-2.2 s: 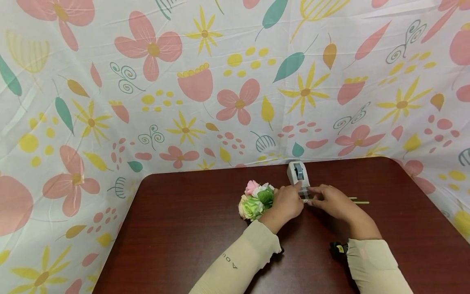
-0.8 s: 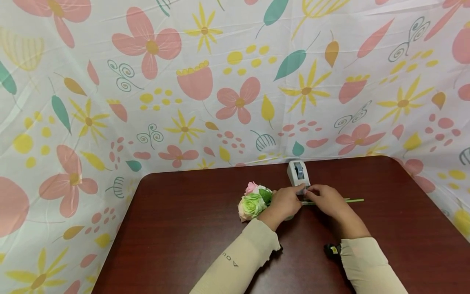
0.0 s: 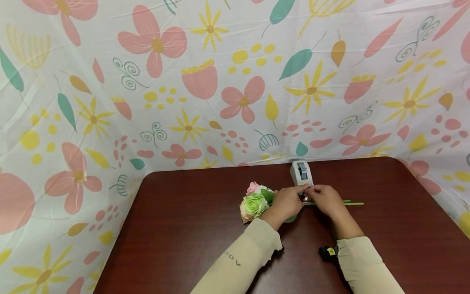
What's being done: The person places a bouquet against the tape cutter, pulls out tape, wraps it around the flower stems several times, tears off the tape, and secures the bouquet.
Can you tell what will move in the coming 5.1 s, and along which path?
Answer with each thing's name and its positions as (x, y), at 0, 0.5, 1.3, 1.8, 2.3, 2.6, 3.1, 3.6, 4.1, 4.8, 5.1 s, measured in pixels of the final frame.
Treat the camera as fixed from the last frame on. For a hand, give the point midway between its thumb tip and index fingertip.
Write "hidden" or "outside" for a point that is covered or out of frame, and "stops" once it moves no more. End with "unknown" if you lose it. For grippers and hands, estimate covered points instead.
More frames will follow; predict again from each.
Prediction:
bouquet of artificial flowers: (266, 202) (265, 202) (264, 201) (265, 201) (265, 202) (264, 202) (264, 201) (258, 200) (248, 195) (239, 187) (239, 170)
left hand: (314, 193) (313, 193) (312, 193) (312, 193) (313, 193) (312, 194) (313, 194) (305, 189) (298, 185) (285, 182) (270, 174)
right hand: (314, 192) (314, 192) (314, 192) (314, 191) (315, 192) (314, 193) (313, 194) (310, 188) (308, 190) (298, 197) (293, 190)

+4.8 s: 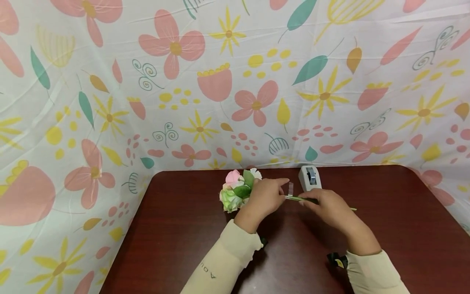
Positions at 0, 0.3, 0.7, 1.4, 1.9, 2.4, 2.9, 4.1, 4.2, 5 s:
bouquet of artificial flowers: (248, 189) (249, 173) (247, 155) (243, 148) (240, 146) (240, 145) (244, 143) (247, 142) (247, 143) (244, 147)
left hand: (295, 186) (281, 178) (282, 184) (274, 176) (271, 176) (270, 175) (272, 176) stops
right hand: (307, 201) (303, 195) (293, 185) (280, 189) (277, 191) (276, 192) (275, 197) (278, 194) stops

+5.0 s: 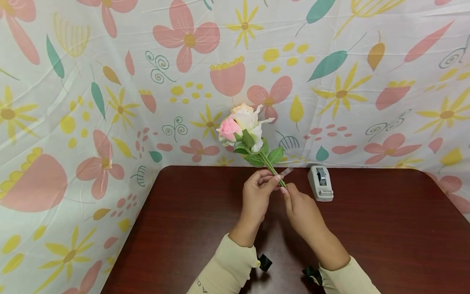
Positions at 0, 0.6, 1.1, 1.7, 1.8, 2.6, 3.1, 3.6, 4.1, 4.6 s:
right hand: (291, 192) (287, 193) (286, 201) (289, 200) (289, 198) (288, 195) (288, 193) (287, 191) stops

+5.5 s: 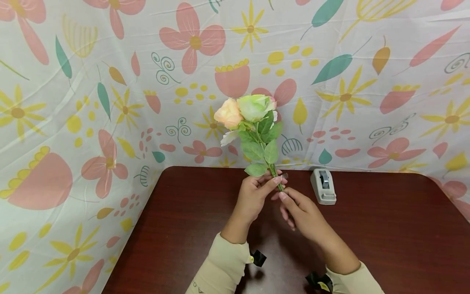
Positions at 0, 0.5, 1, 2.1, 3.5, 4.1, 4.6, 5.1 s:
bouquet of artificial flowers: (258, 139) (259, 139) (259, 136) (254, 139) (254, 142) (253, 140) (247, 144) (243, 146)

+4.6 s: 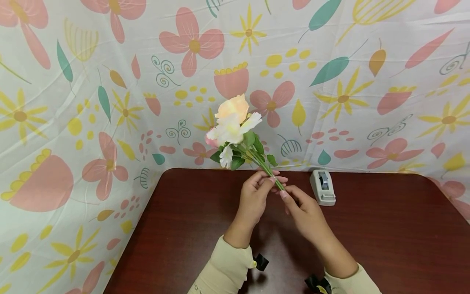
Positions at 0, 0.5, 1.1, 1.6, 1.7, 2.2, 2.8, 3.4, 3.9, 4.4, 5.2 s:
bouquet of artificial flowers: (246, 145) (242, 147) (247, 145) (260, 139) (263, 140) (252, 145) (246, 154) (246, 161) (248, 170) (247, 179) (248, 186)
left hand: (285, 176) (285, 175) (286, 175) (287, 178) (288, 179) (284, 178) (270, 169) (267, 176) (269, 183) (268, 191) (268, 197)
right hand: (288, 193) (288, 195) (286, 197) (289, 187) (290, 185) (284, 192) (285, 192) (283, 197) (283, 204) (282, 211) (281, 216)

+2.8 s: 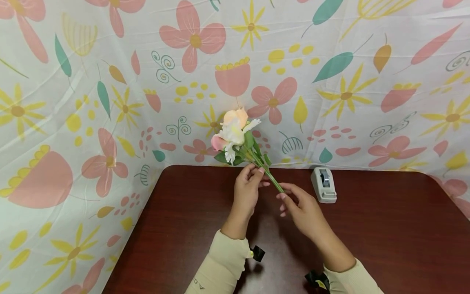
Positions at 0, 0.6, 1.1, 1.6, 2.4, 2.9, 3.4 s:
bouquet of artificial flowers: (248, 152) (247, 159) (249, 168) (248, 176) (248, 184) stops
left hand: (272, 166) (268, 173) (270, 181) (269, 189) (268, 195) stops
right hand: (286, 190) (285, 195) (284, 202) (283, 209) (281, 214) (282, 217) (282, 219)

